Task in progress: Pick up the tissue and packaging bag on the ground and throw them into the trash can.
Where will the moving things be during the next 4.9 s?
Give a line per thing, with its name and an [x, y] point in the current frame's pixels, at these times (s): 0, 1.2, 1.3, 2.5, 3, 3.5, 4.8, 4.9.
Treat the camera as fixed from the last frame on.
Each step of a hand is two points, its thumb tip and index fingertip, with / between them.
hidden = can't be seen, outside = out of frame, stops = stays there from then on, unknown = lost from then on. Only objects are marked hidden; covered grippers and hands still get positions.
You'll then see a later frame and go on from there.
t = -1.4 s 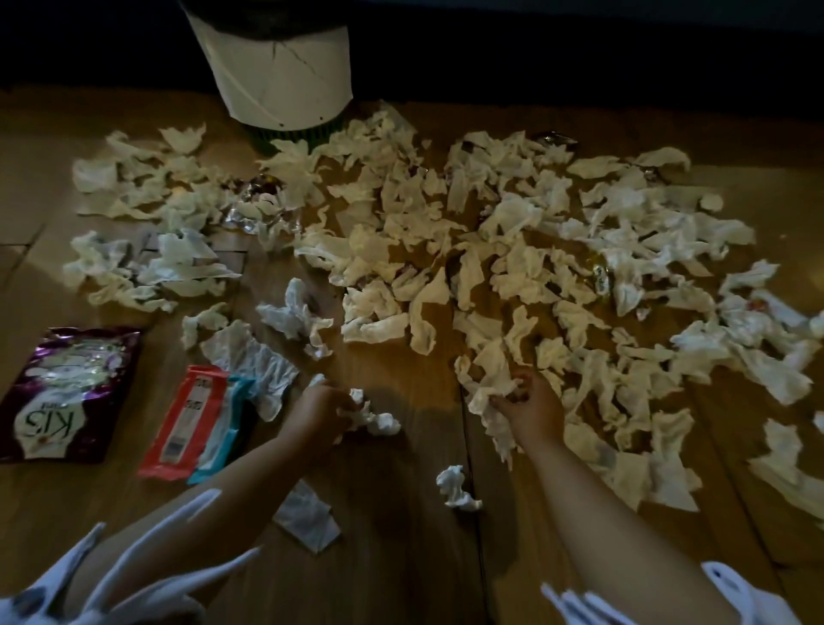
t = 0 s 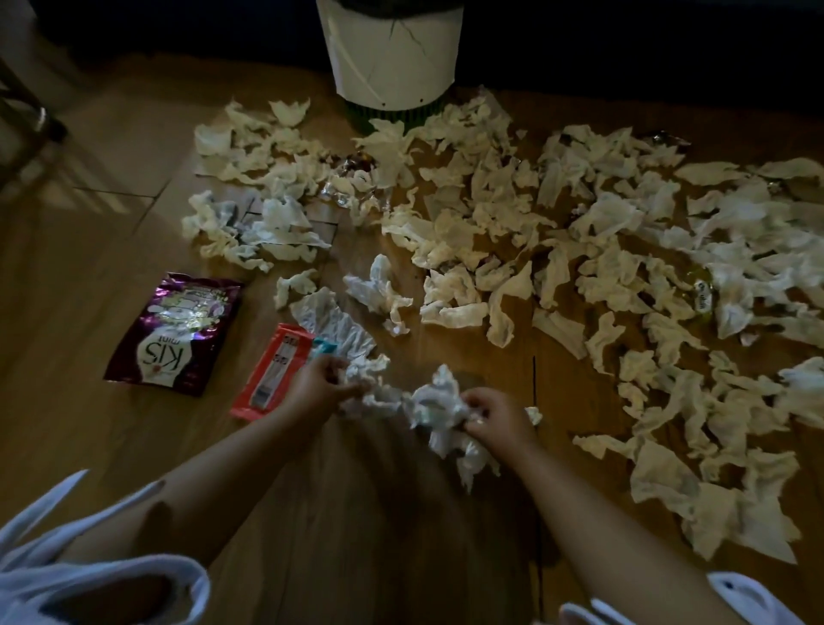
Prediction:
purple KIS mint bag: [175, 332] [175, 332] [175, 332] [175, 332] [175, 332] [175, 332] [116, 22] outside
red and teal packet: [279, 371] [279, 371] [279, 371] [279, 371] [279, 371] [279, 371] [311, 107] outside
bunch of white tissues: [368, 387] [329, 182] [268, 8] outside hidden hidden hidden hidden
bunch of white tissues: [447, 419] [481, 256] [494, 141] outside hidden hidden hidden hidden
left hand: [368, 383]/[354, 367] [324, 194]/[316, 193] [251, 11]/[241, 7] outside outside outside/[0, 13] [86, 41]/[76, 69] outside
right hand: [461, 417]/[455, 396] [476, 243]/[485, 268] [484, 110]/[497, 164] outside outside [298, 107]/[283, 122] [363, 100]/[381, 128] outside/[405, 22]

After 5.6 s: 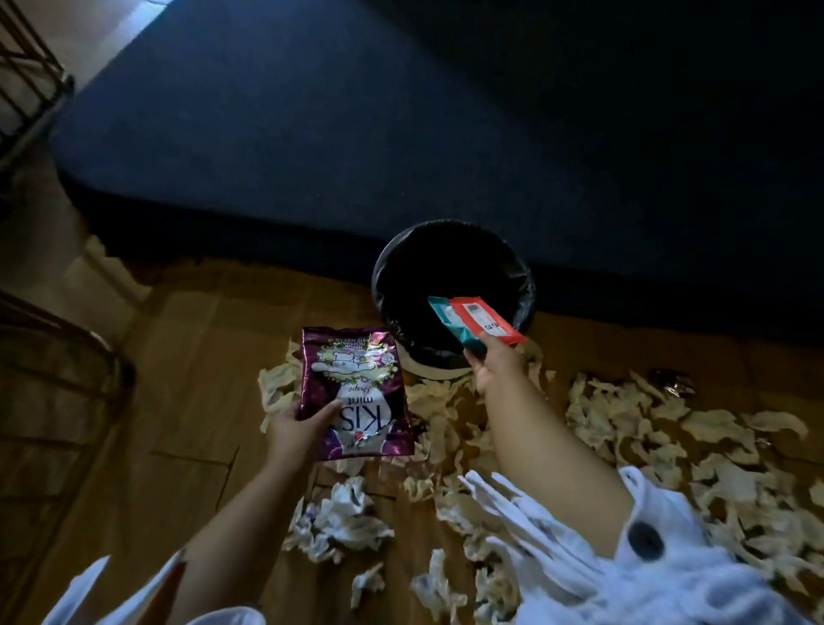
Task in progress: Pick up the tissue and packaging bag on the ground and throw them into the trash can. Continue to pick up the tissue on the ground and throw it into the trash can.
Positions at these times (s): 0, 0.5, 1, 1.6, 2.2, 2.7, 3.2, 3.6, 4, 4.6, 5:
purple KIS mint bag: [355, 393] [441, 330] hidden hidden hidden hidden hidden hidden hidden hidden hidden
clear plastic wrapper with tissues: [412, 452] [412, 452] [412, 452] [412, 452] [403, 452] [415, 456] [426, 471] [418, 471] [409, 438] [448, 298] hidden
crumpled tissue wad: hidden hidden hidden hidden hidden hidden [488, 478] [477, 469] [484, 427] [510, 297] hidden
left hand: [342, 406]/[330, 401] [417, 336]/[417, 340] [419, 393]/[419, 396] [396, 517]/[397, 502] [365, 537]/[360, 492] [386, 507]/[369, 479] [416, 493]/[400, 469] [401, 494]/[389, 470] [386, 473]/[374, 442] [439, 316]/[422, 292] [447, 318]/[438, 301]
right hand: [476, 336]/[484, 336] [499, 408]/[490, 407] [494, 460]/[488, 452] [452, 529]/[449, 508] [417, 481]/[420, 468] [436, 493]/[435, 490] [453, 505]/[457, 498] [465, 482]/[470, 485] [475, 448]/[480, 440] [493, 310]/[497, 302] [498, 328]/[496, 313]

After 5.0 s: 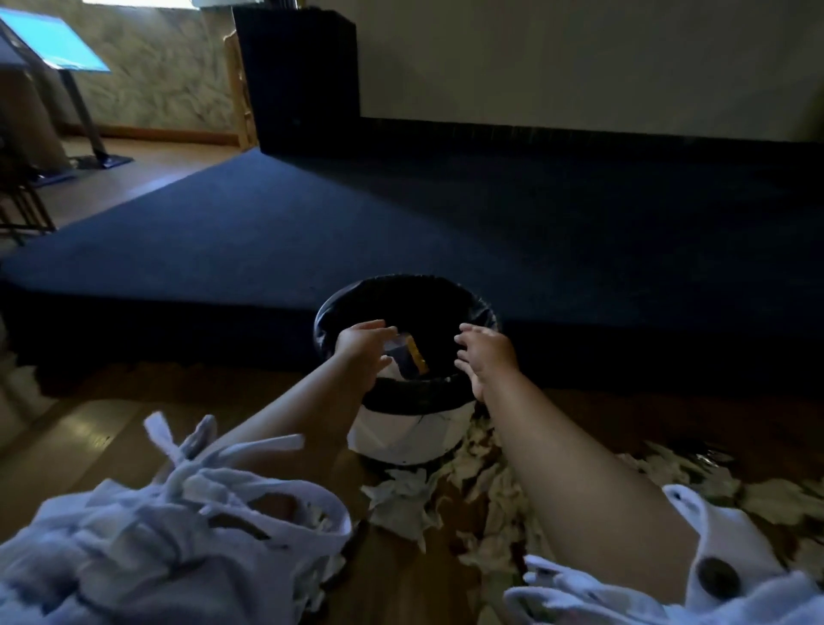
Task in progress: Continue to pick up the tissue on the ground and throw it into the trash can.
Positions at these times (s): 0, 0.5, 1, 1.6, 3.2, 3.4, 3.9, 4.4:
bunch of white tissues: outside outside outside outside outside outside [383, 415] [395, 335]
bunch of crumpled tissues: outside outside outside outside outside outside [460, 388] [430, 351]
left hand: [398, 334]/[388, 325] [346, 500]/[349, 477] outside outside outside/[325, 608] outside/[350, 614] [384, 389]/[372, 385] [400, 324]/[396, 327]
right hand: [460, 340]/[457, 329] [415, 493]/[404, 486] outside outside outside/[473, 611] [467, 595]/[469, 584] [463, 377]/[466, 375] [444, 317]/[432, 320]

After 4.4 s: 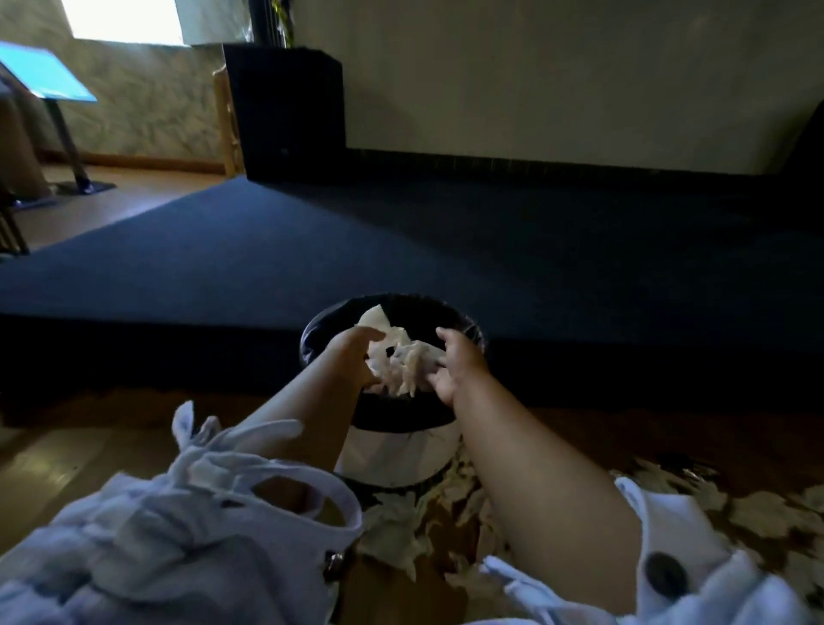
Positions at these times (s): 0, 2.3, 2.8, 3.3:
left hand: [388, 338]/[384, 342] outside outside outside
right hand: [431, 330]/[420, 334] outside outside outside

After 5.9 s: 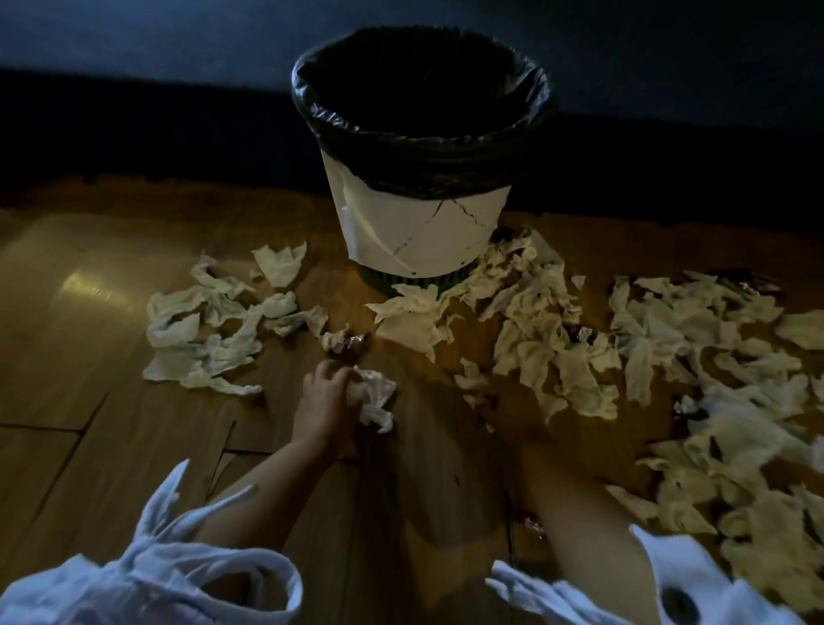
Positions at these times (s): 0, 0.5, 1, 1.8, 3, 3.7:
crumpled tissue with candy wrapper: hidden [371, 391] [397, 406] [421, 104] hidden hidden
bunch of crumpled tissues: [521, 367] [561, 369] [495, 399] [470, 108] hidden hidden
bunch of torn tissues: [206, 325] [206, 325] [206, 325] hidden [197, 322] [227, 323]
right hand: [482, 400]/[485, 383] [549, 380]/[557, 373] [490, 409]/[497, 392] [496, 49]/[485, 65] [298, 352]/[299, 337] [274, 273]/[283, 265]

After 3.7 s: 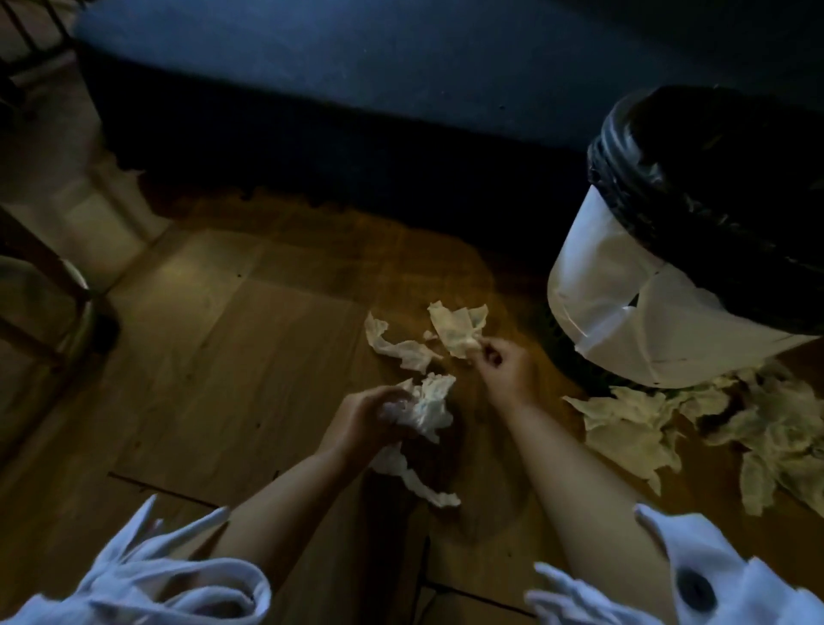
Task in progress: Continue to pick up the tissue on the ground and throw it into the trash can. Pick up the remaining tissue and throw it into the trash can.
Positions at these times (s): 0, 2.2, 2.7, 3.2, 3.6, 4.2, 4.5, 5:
bunch of torn tissues: [418, 405] [821, 234] hidden hidden hidden hidden hidden hidden
crumpled tissue piece: [458, 327] outside hidden hidden hidden hidden hidden hidden
twisted tissue strip: [415, 479] [415, 479] [415, 479] [464, 453] [447, 366] [493, 378] [552, 426] outside
bunch of crumpled tissues: [766, 432] [766, 432] [766, 432] [766, 432] [766, 432] [693, 430] [695, 470] outside
left hand: [407, 426]/[414, 391] outside/[805, 138] [555, 518]/[525, 428] [464, 434]/[473, 444] [446, 361]/[450, 359] [489, 393]/[491, 384] [563, 446]/[559, 435] outside
right hand: [471, 349]/[475, 336] outside [657, 441]/[645, 427] [613, 458]/[606, 448] [659, 419]/[687, 403] [659, 457]/[666, 440] [710, 495]/[704, 479] outside

